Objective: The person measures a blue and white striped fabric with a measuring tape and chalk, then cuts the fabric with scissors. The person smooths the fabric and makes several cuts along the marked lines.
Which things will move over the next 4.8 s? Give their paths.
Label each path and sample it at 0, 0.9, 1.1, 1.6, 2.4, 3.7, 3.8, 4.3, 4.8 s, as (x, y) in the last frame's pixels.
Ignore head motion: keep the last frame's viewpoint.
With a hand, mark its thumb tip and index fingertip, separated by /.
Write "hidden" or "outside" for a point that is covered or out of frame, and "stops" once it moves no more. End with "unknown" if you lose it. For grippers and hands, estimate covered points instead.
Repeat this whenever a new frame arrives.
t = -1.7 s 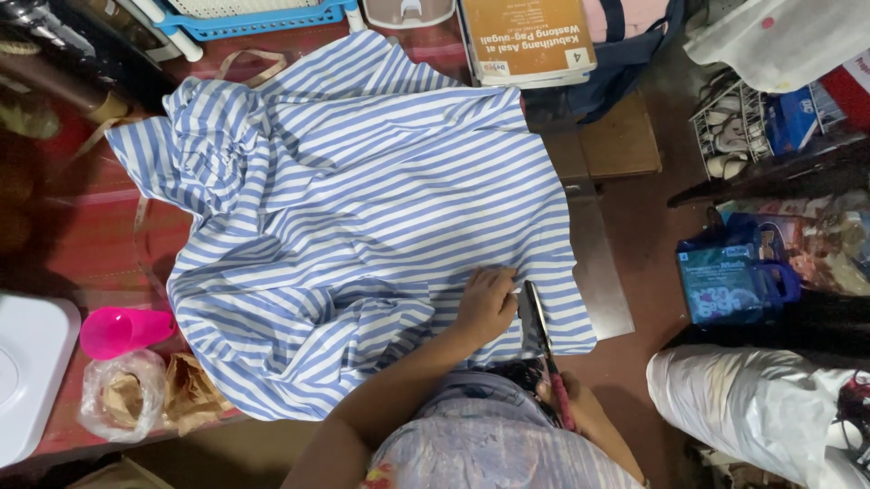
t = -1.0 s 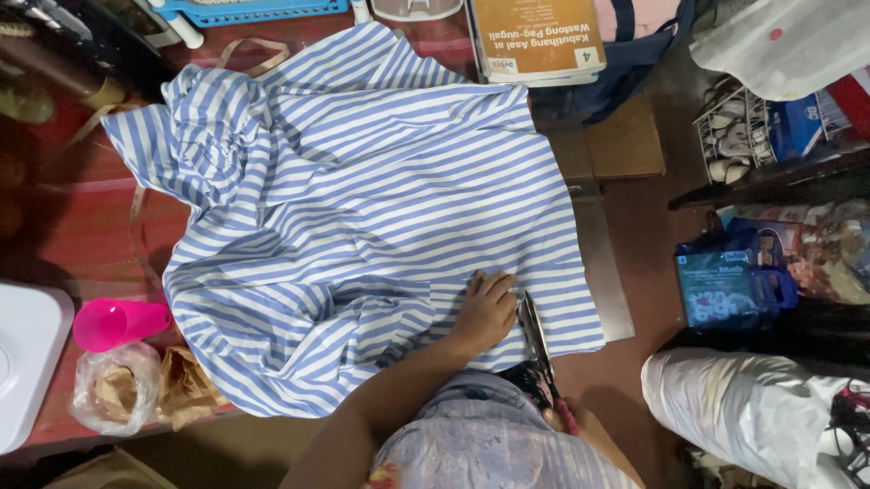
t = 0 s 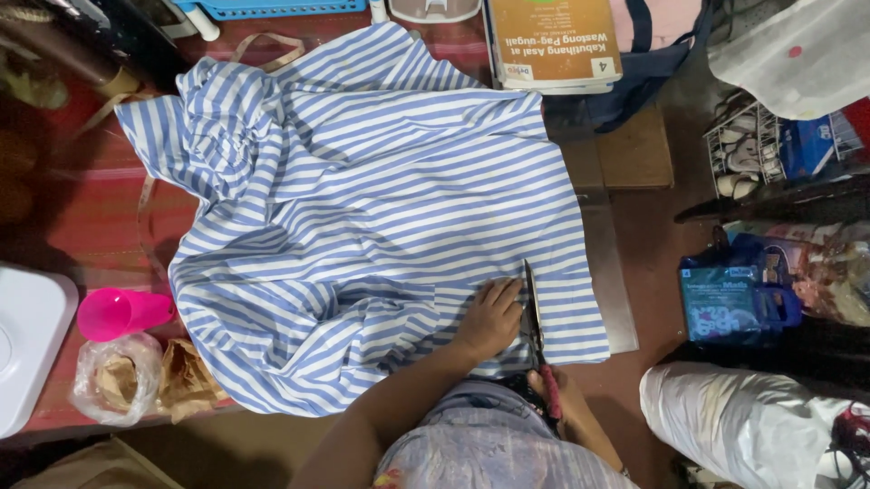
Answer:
red-handled scissors: (540, 342) (540, 354) (538, 353) (537, 353) (532, 327) (526, 306) (526, 307) (526, 308) (527, 296)
left hand: (521, 314)/(518, 305) (521, 314)/(515, 306) (521, 315)/(516, 305) (514, 295)/(511, 281) (504, 282)/(494, 245) stops
right hand: (530, 374)/(531, 381) (531, 384)/(534, 395) (528, 383)/(531, 389) (526, 387)/(533, 390) (521, 357)/(528, 364) (510, 330)/(521, 332) (510, 330)/(522, 334) (509, 337)/(522, 339) (517, 316)/(524, 325)

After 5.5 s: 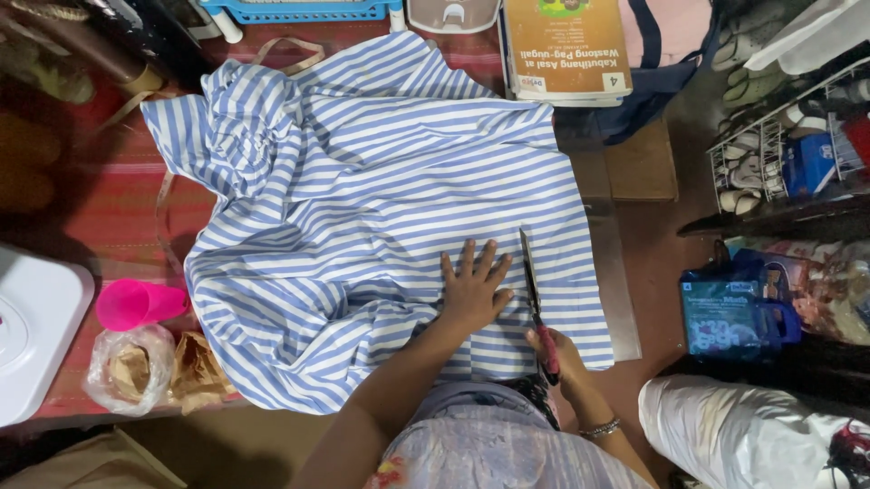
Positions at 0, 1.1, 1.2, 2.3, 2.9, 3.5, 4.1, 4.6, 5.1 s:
red-handled scissors: (536, 308) (531, 285) (531, 284) (538, 377) (538, 362) (538, 352) (536, 353) (537, 356) (531, 326)
left hand: (513, 290)/(510, 256) (509, 293)/(508, 256) (504, 297)/(507, 257) (510, 386)/(506, 349) (517, 318)/(505, 277) (521, 325)/(508, 279) stops
right hand: (524, 332)/(532, 337) (519, 305)/(528, 314) (519, 303)/(526, 314) (528, 415)/(533, 413) (533, 393)/(534, 387) (529, 382)/(530, 385) (526, 382)/(527, 390) (525, 390)/(529, 389) (522, 353)/(528, 357)

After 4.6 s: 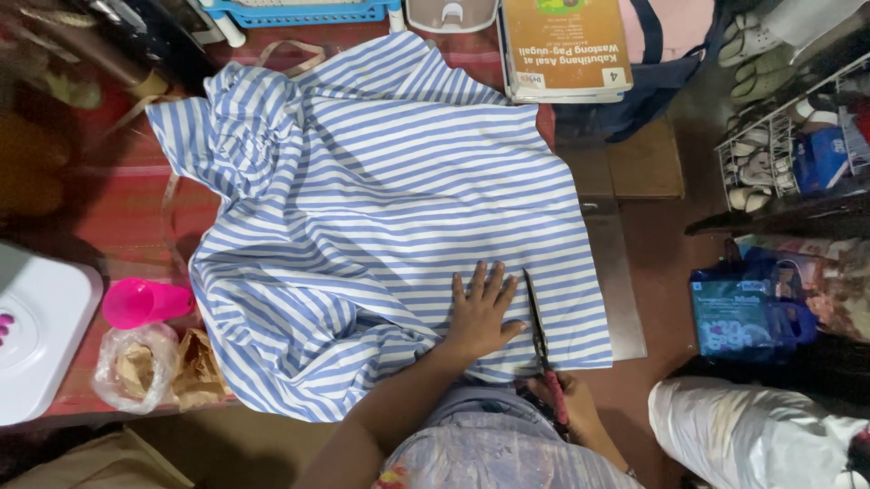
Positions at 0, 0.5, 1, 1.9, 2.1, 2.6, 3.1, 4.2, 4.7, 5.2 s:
red-handled scissors: (544, 353) (537, 324) (538, 323) (531, 296) (530, 295) (531, 298) (538, 333) (536, 345) stops
blue and white striped fabric: (394, 232) (395, 234) (393, 234) (396, 237) (395, 235) (396, 237) (405, 243) (405, 234) (409, 224) (405, 212)
left hand: (525, 323)/(513, 277) (524, 324)/(514, 280) (524, 324)/(513, 278) (528, 326)/(516, 275) (527, 326)/(517, 275) (526, 323)/(518, 276) (473, 328)/(471, 277) (472, 134)/(463, 139) (466, 113)/(483, 91) (486, 176)/(481, 145)
right hand: (533, 387)/(536, 387) (529, 350)/(535, 355) (529, 349)/(532, 353) (521, 322)/(531, 325) (521, 318)/(530, 325) (516, 322)/(527, 330) (528, 364)/(536, 366) (531, 382)/(526, 385) unknown

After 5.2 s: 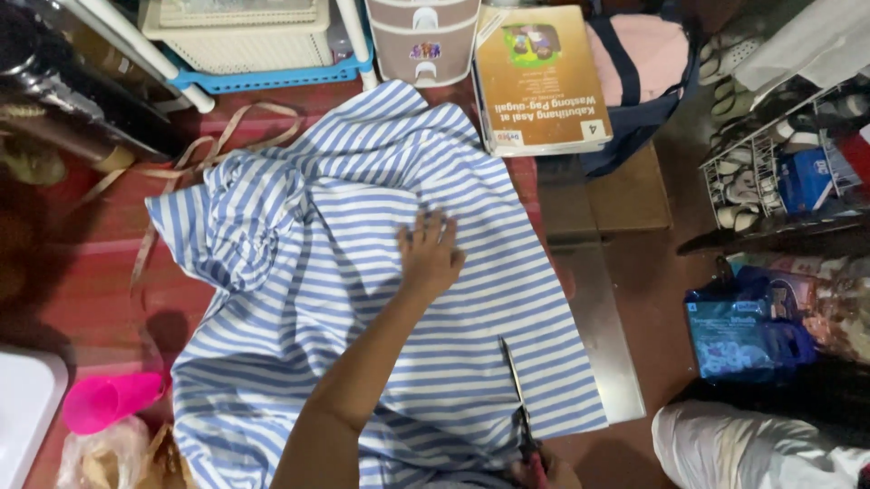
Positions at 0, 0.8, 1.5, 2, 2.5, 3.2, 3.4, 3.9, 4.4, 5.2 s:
red-handled scissors: (522, 414) (530, 430) (521, 428) (522, 431) (523, 433) (524, 438) (524, 437) (524, 435) (521, 419) (520, 411)
blue and white striped fabric: (378, 296) (367, 323) (369, 321) stops
left hand: (461, 251)/(453, 219) (482, 381)/(465, 336) (488, 394)/(471, 343) (490, 394)/(470, 343) (492, 394)/(472, 341) (492, 395)/(469, 341) (492, 396)/(470, 342) (492, 397)/(472, 344) (496, 401)/(473, 348) (495, 403)/(481, 351)
right hand: (516, 468)/(523, 452) (529, 469)/(531, 472) (515, 468)/(520, 466) (515, 471)/(521, 475) (516, 472)/(523, 477) (520, 477)/(523, 483) (519, 477)/(522, 488) (521, 472)/(526, 470) (514, 456)/(521, 457) (511, 447)/(517, 451)

